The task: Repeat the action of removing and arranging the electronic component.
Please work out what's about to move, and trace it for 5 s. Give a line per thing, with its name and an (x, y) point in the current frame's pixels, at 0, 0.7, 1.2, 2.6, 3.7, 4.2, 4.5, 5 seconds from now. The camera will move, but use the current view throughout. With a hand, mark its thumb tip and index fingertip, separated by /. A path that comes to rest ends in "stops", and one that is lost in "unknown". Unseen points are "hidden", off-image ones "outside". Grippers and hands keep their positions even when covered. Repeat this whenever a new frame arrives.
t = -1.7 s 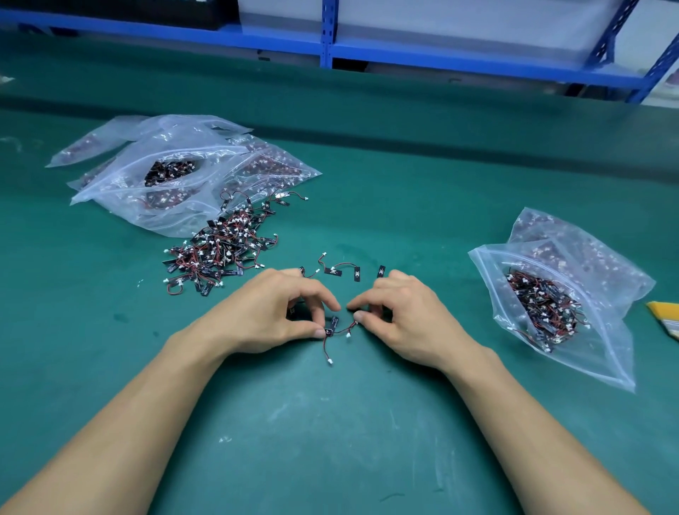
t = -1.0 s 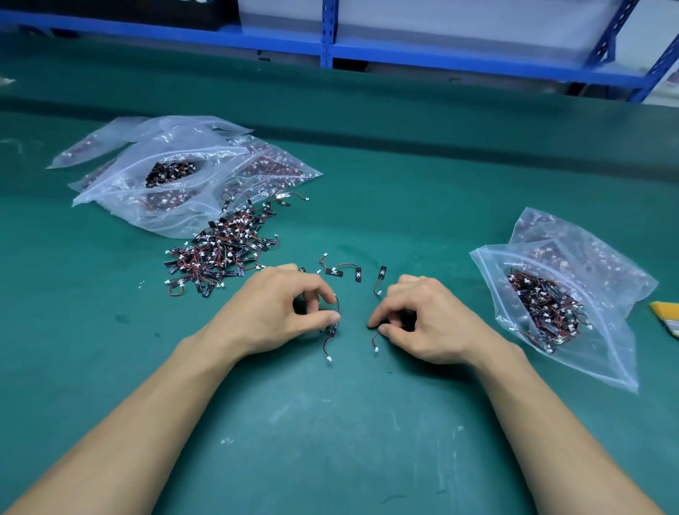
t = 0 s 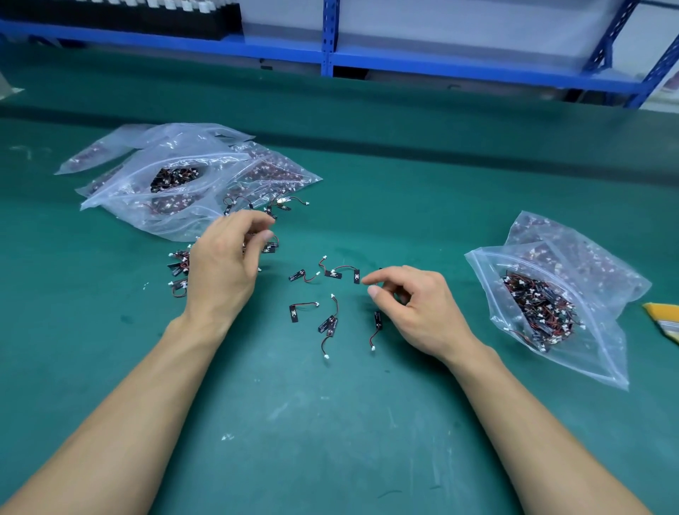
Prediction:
small black wired circuit board: hidden (345, 280) (390, 304) (414, 333) stops
left hand: (264, 233)/(266, 224) (321, 269)/(323, 261) (320, 271)/(328, 261) (313, 268)/(315, 274) (272, 264)/(303, 254) (265, 264)/(300, 254) (266, 265)/(301, 255) (283, 278)/(303, 259)
right hand: (375, 287)/(364, 283) (370, 279)/(363, 264) (385, 288)/(392, 301) (414, 260)/(415, 295) (413, 273)/(416, 291) stops

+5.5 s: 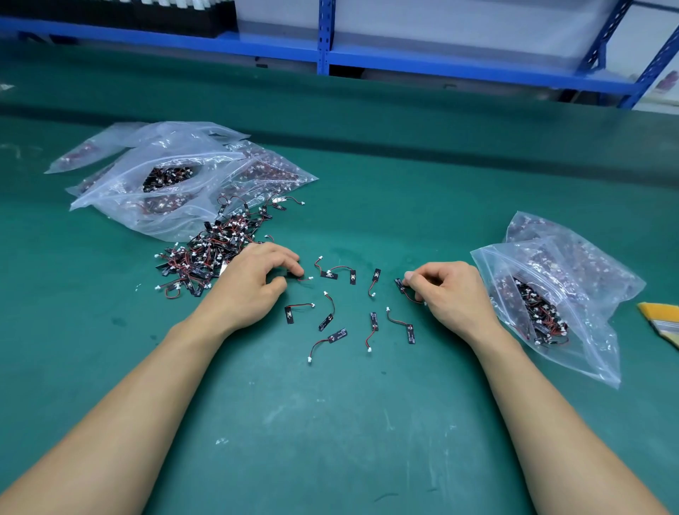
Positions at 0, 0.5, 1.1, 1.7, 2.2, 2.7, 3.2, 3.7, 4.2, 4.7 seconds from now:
left hand: (274, 279)/(299, 275) (273, 278)/(300, 256) (265, 278)/(297, 253) (265, 277)/(297, 254) (266, 277)/(298, 254) (266, 277)/(298, 254) (267, 278)/(298, 254) (271, 275)/(298, 254) (304, 270)/(304, 254) (410, 345)/(392, 259)
right hand: (409, 273)/(411, 291) (410, 271)/(409, 284) (410, 270)/(411, 286) (414, 270)/(414, 287) (413, 270)/(413, 287) (412, 270)/(415, 289) (412, 271)/(415, 289) (412, 271)/(413, 288) (414, 268)/(413, 285) (417, 260)/(412, 278)

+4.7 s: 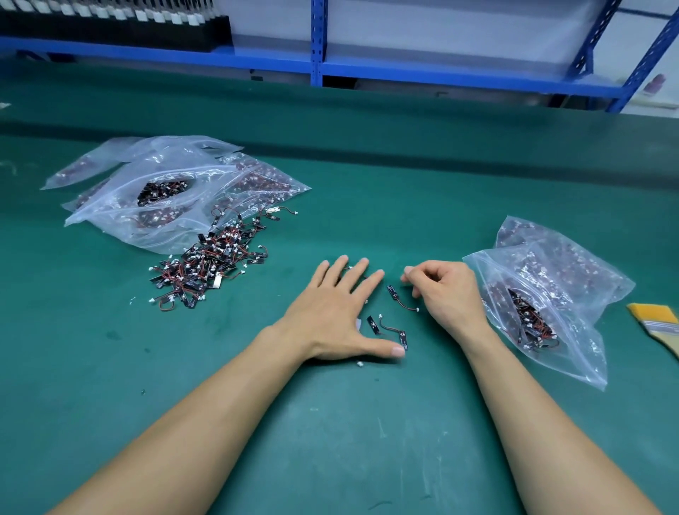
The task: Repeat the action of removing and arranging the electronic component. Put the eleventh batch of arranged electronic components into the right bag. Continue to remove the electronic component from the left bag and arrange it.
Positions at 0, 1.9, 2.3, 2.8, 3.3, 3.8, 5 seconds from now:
clear zip bag of components: (536, 315) (536, 315) (550, 307) (535, 315) stops
left hand: (401, 351)/(383, 266) (452, 290)/(440, 290) (576, 278)/(551, 281) (493, 275)/(505, 273) (326, 239)/(293, 211) (328, 237)/(299, 214) (258, 268)/(273, 266)
right hand: (408, 267)/(404, 285) (410, 286)/(407, 295) unknown

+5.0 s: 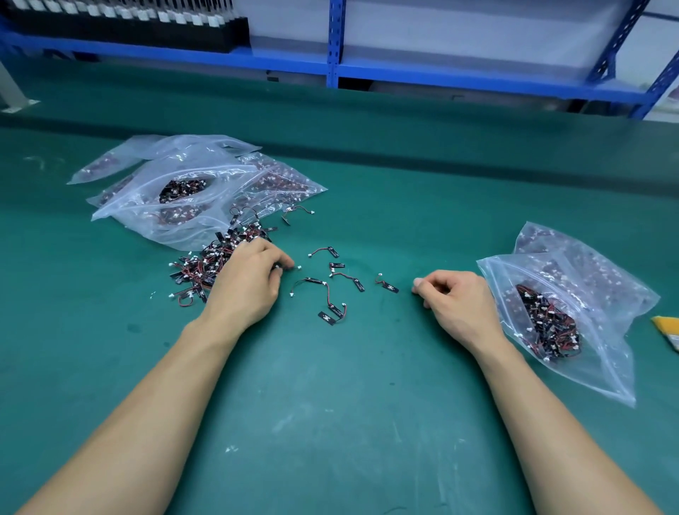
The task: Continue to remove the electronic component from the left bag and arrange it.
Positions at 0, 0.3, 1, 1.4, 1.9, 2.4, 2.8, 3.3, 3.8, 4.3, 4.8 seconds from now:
small black wired circuit board: (389, 287) (389, 287) (398, 292) (396, 298) (393, 306) stops
small black wired circuit board: (359, 285) (359, 285) (359, 285) (359, 285) (359, 285) (358, 283) (365, 295) (371, 310) stops
small black wired circuit board: (336, 310) (336, 310) (336, 310) (336, 310) (349, 308) hidden hidden hidden (356, 300) stops
small black wired circuit board: (314, 280) (314, 280) (299, 287) hidden hidden hidden hidden hidden hidden (296, 289) (296, 289)
left hand: (275, 267)/(290, 265) (301, 273)/(310, 266) (307, 287)/(299, 287) (343, 324)/(333, 307) (320, 292)/(330, 290) (356, 321)/(363, 308) (355, 324)/(360, 308) (355, 323)/(361, 306) (322, 246)/(330, 231) (332, 236)/(333, 238) (354, 240)/(354, 250)
right hand: (419, 280)/(421, 297) (418, 280)/(421, 298) (396, 295)/(388, 282) (399, 299)/(391, 295) (404, 289)/(396, 286) (377, 308)/(357, 285) (373, 312)/(368, 299) (372, 311)/(372, 305) (370, 312)/(371, 311) (371, 309)/(371, 311) (376, 308)/(370, 311)

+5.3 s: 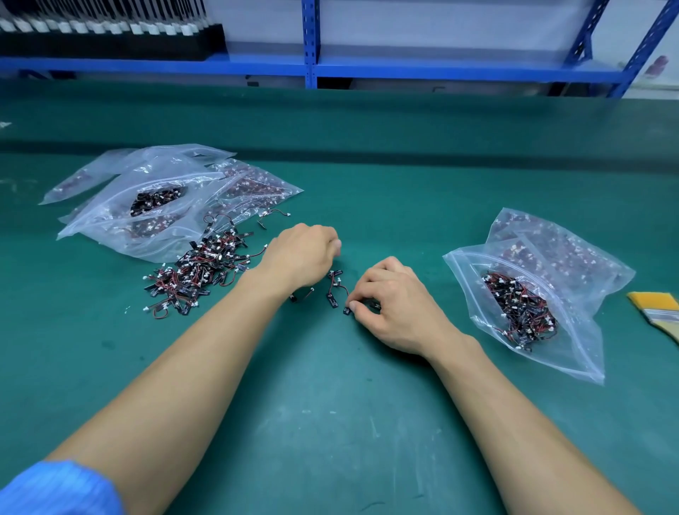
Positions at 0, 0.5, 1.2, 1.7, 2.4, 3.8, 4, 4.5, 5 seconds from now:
small black wired circuit board: (335, 273) (333, 267) (299, 258) (289, 329) stops
small black wired circuit board: hidden hidden (275, 245) (274, 277) (272, 321) stops
left hand: (333, 243)/(333, 251) (333, 249)/(329, 251) (310, 248)/(301, 255) (283, 309)/(292, 308) (252, 273)/(262, 246) (223, 223)/(223, 209) (213, 217)/(212, 206) (219, 217)/(221, 207) (303, 265)/(306, 249)
right hand: (350, 302)/(345, 307) (347, 303)/(349, 307) (353, 298)/(352, 298) (366, 288)/(363, 293) (368, 286)/(366, 291) (371, 280)/(369, 288) (378, 270)/(373, 275) stops

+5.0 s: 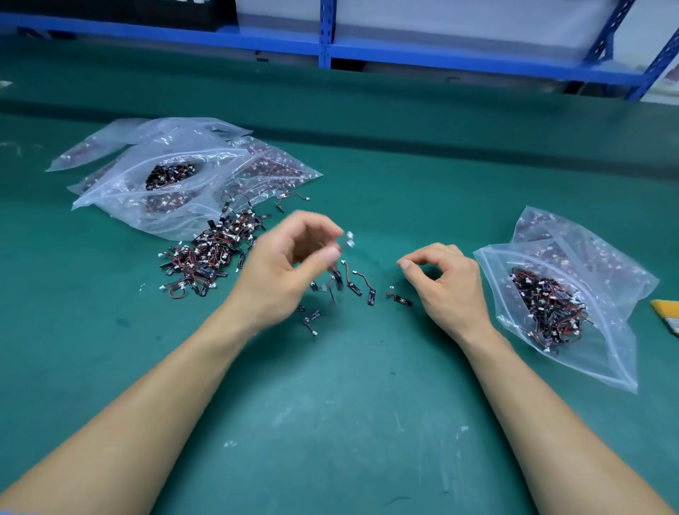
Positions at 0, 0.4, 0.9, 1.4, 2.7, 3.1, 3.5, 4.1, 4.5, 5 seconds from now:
small black wired circuit board: (291, 268) (291, 268) (291, 268) (291, 268) (291, 268) (291, 268) (289, 264) (295, 282) stops
small black wired circuit board: (337, 280) (360, 348) (360, 349) (360, 349) (359, 344) (368, 338) stops
small black wired circuit board: hidden (359, 327) (355, 322) (348, 316) (342, 338) stops
small black wired circuit board: hidden hidden (367, 322) (389, 315) hidden hidden (400, 352) stops
left hand: (334, 252)/(339, 235) (365, 306)/(371, 292) (357, 296)/(359, 272) (349, 293)/(352, 249) (295, 249)/(301, 236) (266, 250)/(278, 236) (282, 264)/(295, 256) (292, 277)/(307, 268) (276, 248)/(295, 237) (275, 245)/(293, 235)
right hand: (404, 262)/(400, 269) (405, 263)/(401, 268) (390, 300)/(381, 300) (381, 305)/(391, 315) (354, 351)/(356, 340) (358, 345)/(367, 343) (371, 312)/(378, 317) (391, 286)/(395, 297) (412, 264)/(415, 273) (400, 295)/(394, 286)

